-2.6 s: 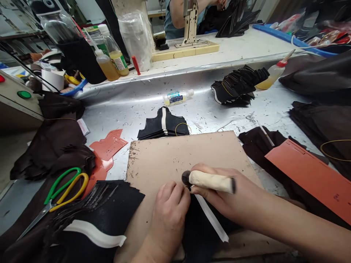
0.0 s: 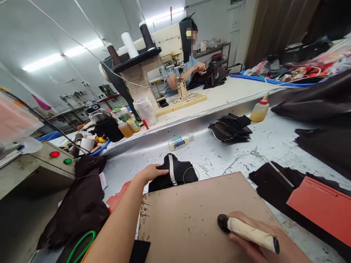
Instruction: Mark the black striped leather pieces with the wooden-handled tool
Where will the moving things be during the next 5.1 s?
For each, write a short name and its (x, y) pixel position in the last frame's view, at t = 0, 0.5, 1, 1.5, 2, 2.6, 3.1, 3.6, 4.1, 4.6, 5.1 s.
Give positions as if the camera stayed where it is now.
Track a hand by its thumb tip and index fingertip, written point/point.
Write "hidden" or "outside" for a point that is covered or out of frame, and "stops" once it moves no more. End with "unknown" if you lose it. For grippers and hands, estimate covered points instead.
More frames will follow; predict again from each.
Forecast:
hammer with tape-wrapped head and wooden handle: (248, 232) (244, 233) (245, 228) (281, 198) (267, 217) (247, 204) (223, 173) (213, 178) (246, 252) (249, 248) (237, 242)
stack of black white-striped leather pieces: (173, 173) (189, 191) (181, 195) (188, 206) stops
black leather piece with white stripe: hidden hidden hidden hidden (185, 191) (185, 201) (190, 186) (213, 234) outside outside outside
yellow rubber band: (190, 175) (226, 204) (235, 185) stops
left hand: (168, 170)/(164, 170) (180, 180)/(177, 177) (165, 173)/(162, 166) (170, 171)/(171, 168) (173, 176)/(176, 176) (163, 182)/(164, 178) (181, 194)/(186, 193) unknown
right hand: (230, 232)/(225, 228) (233, 235)/(229, 231) (234, 224)/(236, 228) (254, 199)/(251, 198) (244, 219)/(243, 220) (231, 208)/(233, 209) (211, 180)/(216, 187) (206, 184)/(208, 186) (235, 259)/(231, 257) (235, 251)/(236, 254) (227, 246)/(230, 251)

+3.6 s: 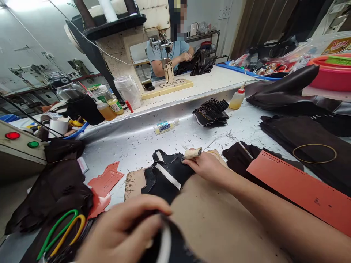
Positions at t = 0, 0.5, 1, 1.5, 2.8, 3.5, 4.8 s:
hammer with tape-wrapped head and wooden handle: (192, 154) (213, 203) (215, 201) (206, 198) (208, 202) (208, 210) (203, 214)
black leather piece with white stripe: (189, 196) (213, 245) (213, 247) (216, 249) (218, 249) (220, 253) (218, 256)
right hand: (186, 159)/(187, 161) (203, 209)/(201, 209) (205, 205)/(205, 207) (199, 202)/(201, 205) (198, 207)/(200, 208) (199, 214)/(199, 213) (196, 214)/(197, 218)

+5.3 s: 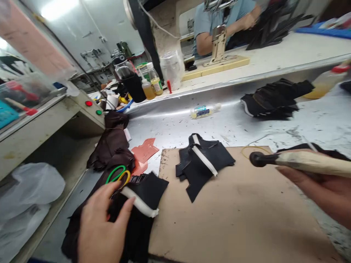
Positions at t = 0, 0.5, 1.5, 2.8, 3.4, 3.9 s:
hammer with tape-wrapped head and wooden handle: (304, 161) outside (254, 183) (254, 183) (269, 204) (266, 206)
black leather piece with white stripe: (140, 205) (139, 195) stops
black leather piece with white stripe: hidden (223, 163) (244, 222) (243, 223) stops
left hand: (137, 195)/(127, 184) (212, 153)/(215, 153) (220, 193)/(226, 195) (221, 196)/(226, 197) (220, 191)/(223, 190) (226, 189)/(228, 192)
right hand: (273, 167)/(270, 163) (300, 165)/(295, 166) (244, 186)/(238, 185) (237, 185)/(235, 185) (248, 201)/(242, 197) (248, 203)/(243, 199)

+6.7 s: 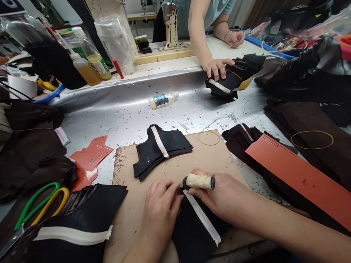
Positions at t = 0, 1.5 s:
hammer with tape-wrapped head and wooden handle: (199, 182) (188, 182)
black leather piece with white stripe: (201, 219) (202, 227)
left hand: (180, 192)/(182, 185) (178, 202)/(183, 198)
right hand: (192, 187)/(193, 189) (183, 191)/(185, 193)

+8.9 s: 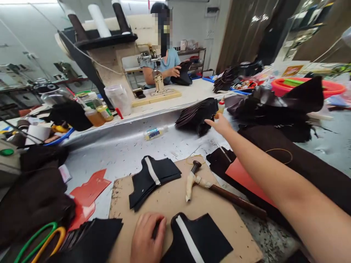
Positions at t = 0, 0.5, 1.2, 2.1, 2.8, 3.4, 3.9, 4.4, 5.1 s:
hammer with tape-wrapped head and wooden handle: (195, 180) (195, 180) (195, 180) (195, 169) (173, 176) (174, 176) (175, 171) (190, 215) (190, 213)
black leather piece with white stripe: (194, 240) outside hidden outside stops
black leather piece with white stripe: hidden hidden (152, 181) (154, 180) (151, 194) (163, 207) (174, 254) (185, 257) (185, 259)
left hand: (164, 221)/(165, 221) outside/(118, 259) (141, 163)/(139, 159) (147, 163)/(147, 165) (84, 170)/(89, 172) (149, 229)/(165, 204) (161, 246)/(162, 230) (169, 224)/(172, 222) (166, 225)/(172, 227)
right hand: (206, 120)/(209, 116) (203, 200)/(201, 191) (194, 188)/(193, 183) (198, 174)/(194, 178) (174, 181)/(172, 182) (178, 185)/(173, 183) (177, 179)/(176, 178) (187, 222)/(182, 229) (184, 218)/(184, 224)

